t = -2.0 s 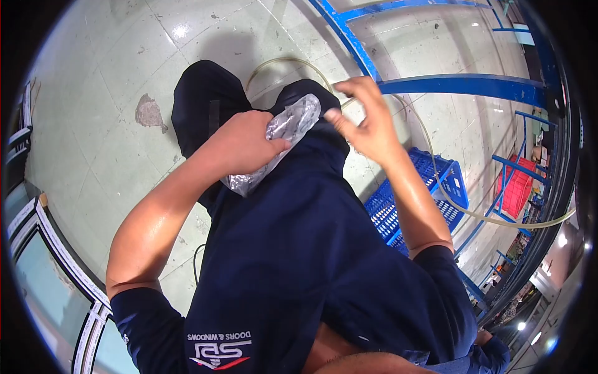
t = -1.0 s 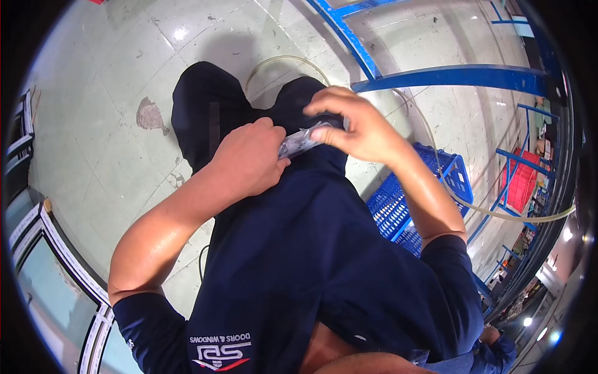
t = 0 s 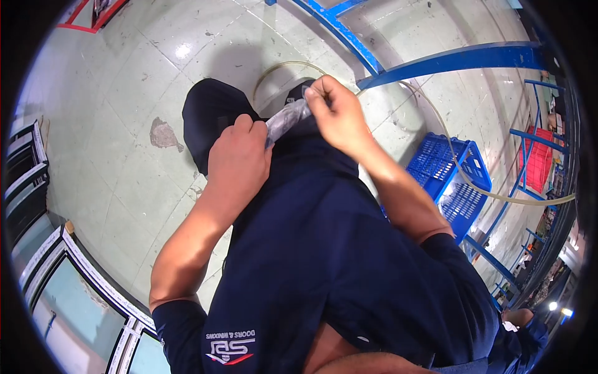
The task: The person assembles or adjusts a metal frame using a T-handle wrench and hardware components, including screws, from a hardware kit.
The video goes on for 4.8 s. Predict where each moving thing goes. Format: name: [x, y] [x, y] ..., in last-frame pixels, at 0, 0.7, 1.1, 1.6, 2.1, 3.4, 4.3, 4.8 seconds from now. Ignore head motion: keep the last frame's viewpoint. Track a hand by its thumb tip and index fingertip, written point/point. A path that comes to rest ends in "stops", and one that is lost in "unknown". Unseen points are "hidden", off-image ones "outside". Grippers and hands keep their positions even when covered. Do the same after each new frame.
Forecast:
printed plastic packaging bag: [283, 122] [264, 157] [282, 181] [291, 173] [297, 164] [301, 152] [320, 159] [317, 134]
left hand: [267, 146]/[260, 139] [248, 166]/[247, 164] [262, 178]/[261, 165] [285, 177]/[277, 161] [291, 168]/[292, 148] [294, 160]/[294, 145] [310, 169]/[305, 153] [314, 153]/[297, 142]
right hand: [309, 94]/[315, 100] [307, 152]/[305, 144] [316, 204]/[314, 182] [322, 194]/[326, 174] [318, 185]/[322, 163] [310, 166]/[328, 159] [331, 181]/[349, 160] [335, 147]/[342, 126]

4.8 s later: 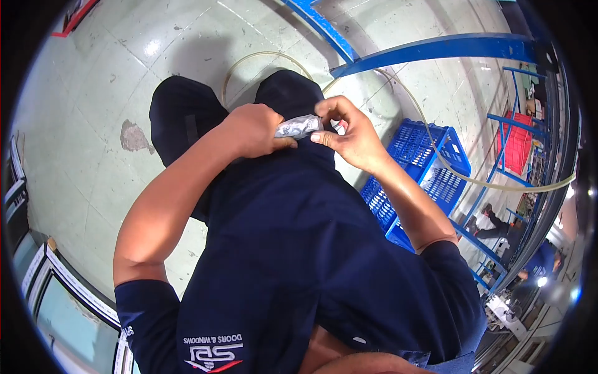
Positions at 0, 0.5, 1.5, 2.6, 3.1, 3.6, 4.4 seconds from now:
printed plastic packaging bag: [292, 127] [282, 145] [270, 138] [263, 139] [265, 128] [263, 128] [245, 135]
left hand: [290, 148]/[271, 137] [266, 155]/[254, 145] [266, 153]/[255, 144] [263, 148]/[258, 133] [265, 137]/[264, 126] [267, 135]/[269, 125] [248, 135]/[243, 136]
right hand: [313, 140]/[319, 118] [307, 158]/[304, 141] [290, 142]/[290, 135] [271, 135]/[265, 137] [272, 124]/[272, 126] [261, 128]/[260, 130] [261, 144]/[269, 139]

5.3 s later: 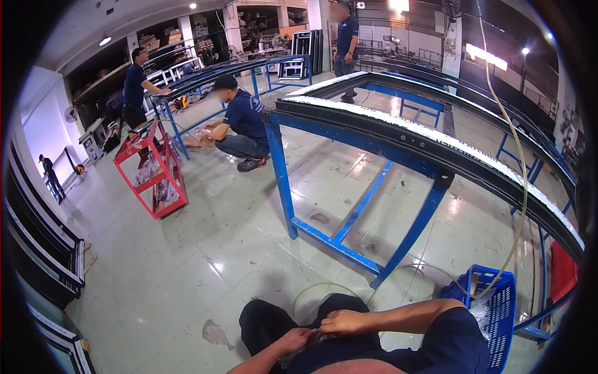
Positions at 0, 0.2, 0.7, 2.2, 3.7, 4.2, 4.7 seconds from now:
printed plastic packaging bag: [313, 334] [314, 332] [315, 336] [304, 283] [299, 289] [324, 271] [327, 275]
left hand: [315, 329]/[314, 335] [315, 328]/[314, 333] [314, 327]/[314, 333] [288, 262]/[298, 263] [255, 282]/[288, 271] [292, 283]/[298, 278] [278, 271]/[283, 274]
right hand: [332, 334]/[325, 330] [331, 331]/[322, 329] [345, 332]/[339, 330] [434, 293]/[442, 290] [306, 284]/[308, 286] [344, 252]/[334, 256] [371, 245]/[359, 249]

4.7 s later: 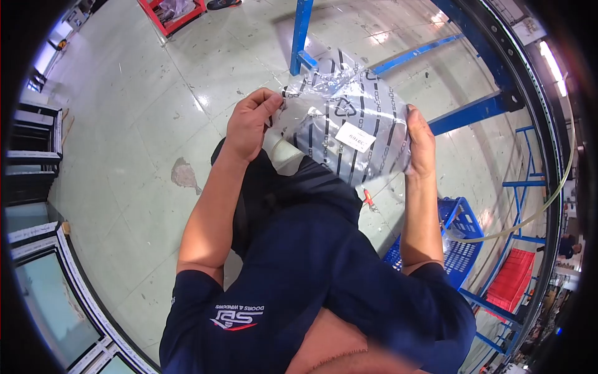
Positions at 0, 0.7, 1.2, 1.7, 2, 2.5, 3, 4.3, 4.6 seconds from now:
printed plastic packaging bag: [344, 120] [310, 165] [326, 170] [350, 177] [389, 177] [409, 165] [383, 175] [400, 182] [400, 182]
clear bag with black hardware part: hidden hidden hidden hidden hidden [452, 203] [421, 209] [395, 193] [383, 204]
white wrapped hardware piece: hidden hidden hidden hidden hidden [450, 211] [426, 216] [405, 182] [397, 203]
left hand: [276, 95]/[282, 101] [274, 152]/[290, 155] [303, 153]/[318, 159] [327, 188]/[328, 174] [349, 172]/[345, 166] [390, 140]/[384, 141] [374, 177]/[369, 168] [393, 195]/[402, 196] [379, 220]/[392, 216]
right hand: [414, 107]/[394, 104] [346, 156]/[347, 155] [327, 198]/[314, 184] [341, 173]/[345, 166] [405, 166]/[403, 169] [468, 225]/[463, 222] [441, 226]/[436, 223] [405, 195]/[425, 188] [395, 216]/[402, 216]

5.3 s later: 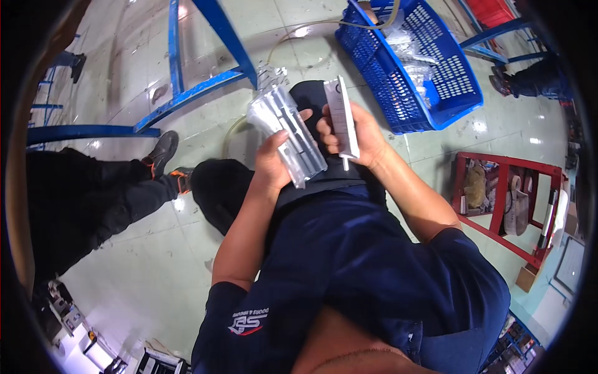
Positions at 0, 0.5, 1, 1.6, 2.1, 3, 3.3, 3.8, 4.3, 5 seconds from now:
clear bag with black hardware part: [290, 138] [287, 123] [292, 140] [285, 155] [299, 155] [306, 163] [317, 146] [317, 154] [314, 157] [331, 176]
white wrapped hardware piece: [341, 118] [317, 118] [326, 130] [311, 148] [328, 89] [320, 85] [316, 79] [344, 57] [303, 99] [322, 120]
left hand: [282, 131]/[303, 112] [269, 110]/[299, 89] [270, 129]/[294, 111] [282, 134]/[295, 127] [303, 148]/[311, 144] [318, 162]/[323, 155] [326, 179]/[330, 155] [329, 188]/[329, 173] [321, 183]/[319, 162] [322, 208]/[329, 188]
right hand: [345, 99]/[324, 111] [305, 135]/[306, 112] [315, 144]/[305, 128] [299, 164]/[296, 136] [307, 103]/[311, 98] [327, 120]/[327, 102] [338, 104]/[330, 95] [331, 81]/[336, 79] [324, 135]/[308, 110] [353, 160]/[333, 131]

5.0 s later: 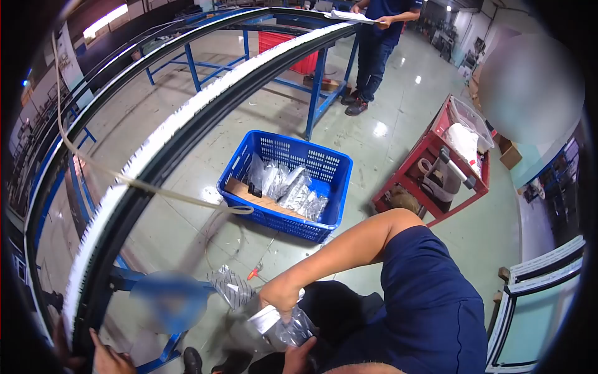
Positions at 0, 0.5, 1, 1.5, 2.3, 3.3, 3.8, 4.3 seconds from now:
clear bag with black hardware part: [294, 329] outside hidden [563, 170] [525, 155] [536, 161] stops
white wrapped hardware piece: [268, 318] [423, 331] hidden [524, 70] [493, 78] [494, 80] [488, 77] [495, 72]
left hand: [306, 341]/[302, 329] outside unknown
right hand: [293, 323]/[277, 316] [453, 372]/[429, 339] unknown

